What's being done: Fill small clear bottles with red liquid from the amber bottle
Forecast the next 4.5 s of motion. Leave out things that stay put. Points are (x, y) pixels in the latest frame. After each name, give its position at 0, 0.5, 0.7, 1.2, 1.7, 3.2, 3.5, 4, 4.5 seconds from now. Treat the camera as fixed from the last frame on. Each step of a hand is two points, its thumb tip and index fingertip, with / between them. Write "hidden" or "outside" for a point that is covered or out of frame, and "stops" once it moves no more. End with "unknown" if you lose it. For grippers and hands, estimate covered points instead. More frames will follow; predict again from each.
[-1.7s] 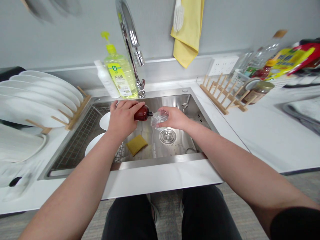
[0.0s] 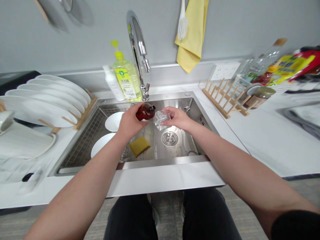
amber bottle: (144, 113) (137, 110) (137, 109) (112, 174) (113, 205) (114, 193) stops
small clear bottle: (162, 118) (168, 108) (173, 108) (190, 118) (221, 196) (191, 177) (193, 178) (206, 224) hidden
white pump cap with tube: (33, 181) (33, 181) (33, 181) (33, 181) (33, 181) (28, 183) (28, 190) outside hidden
left hand: (147, 121)/(145, 104) (147, 117)/(135, 99) (147, 117)/(134, 96) (128, 190)/(114, 149) (128, 222)/(113, 176) (23, 191)/(7, 188) (17, 196)/(10, 190) unknown
right hand: (159, 124)/(161, 113) (168, 116)/(170, 104) (172, 114)/(175, 101) (188, 131)/(190, 106) (225, 222)/(221, 173) (193, 194)/(191, 163) (193, 195)/(191, 163) outside/(207, 194) unknown

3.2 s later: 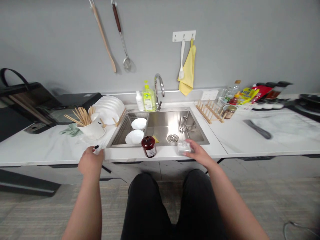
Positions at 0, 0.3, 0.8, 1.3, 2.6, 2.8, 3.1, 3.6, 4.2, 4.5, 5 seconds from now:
small clear bottle: (183, 147) (185, 147) (191, 163) (210, 214) (211, 237) (210, 232) (209, 233) (209, 239) outside stops
white pump cap with tube: (99, 149) (99, 153) (126, 154) (169, 188) (185, 203) (187, 205) (191, 207) (190, 212) (191, 221) (191, 217) (194, 222)
left hand: (103, 149)/(95, 148) (102, 150)/(96, 149) (129, 155)/(126, 150) (178, 192)/(176, 181) (187, 212)/(206, 201) (192, 207)/(190, 196) (194, 206)/(193, 194) (190, 211)/(193, 198) (188, 209)/(195, 199) (189, 209)/(191, 197) (196, 204)/(189, 184)
right hand: (184, 153)/(184, 142) (184, 153)/(184, 142) (186, 165)/(189, 150) (191, 200)/(196, 174) (184, 209)/(188, 185) (184, 209)/(190, 184) (184, 208)/(189, 183) (183, 213)/(188, 187) stops

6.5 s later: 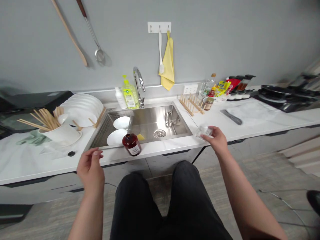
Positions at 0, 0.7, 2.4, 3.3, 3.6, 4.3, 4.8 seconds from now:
small clear bottle: (203, 134) (203, 122) stops
white pump cap with tube: (203, 129) (204, 117) stops
small clear bottle with white pump: (54, 151) (54, 151) (60, 165) (165, 222) (163, 214) (168, 214) (170, 208)
left hand: (97, 151)/(98, 149) (113, 140)/(110, 137) (69, 167)/(47, 166) (162, 214)/(166, 199) (164, 216)/(158, 192) (165, 215)/(161, 191) (172, 215)/(163, 193)
right hand: (201, 134)/(208, 128) (200, 121)/(210, 119) (177, 134)/(178, 131) outside/(158, 200) (160, 232)/(158, 198) (164, 235)/(163, 193) (167, 228)/(164, 188)

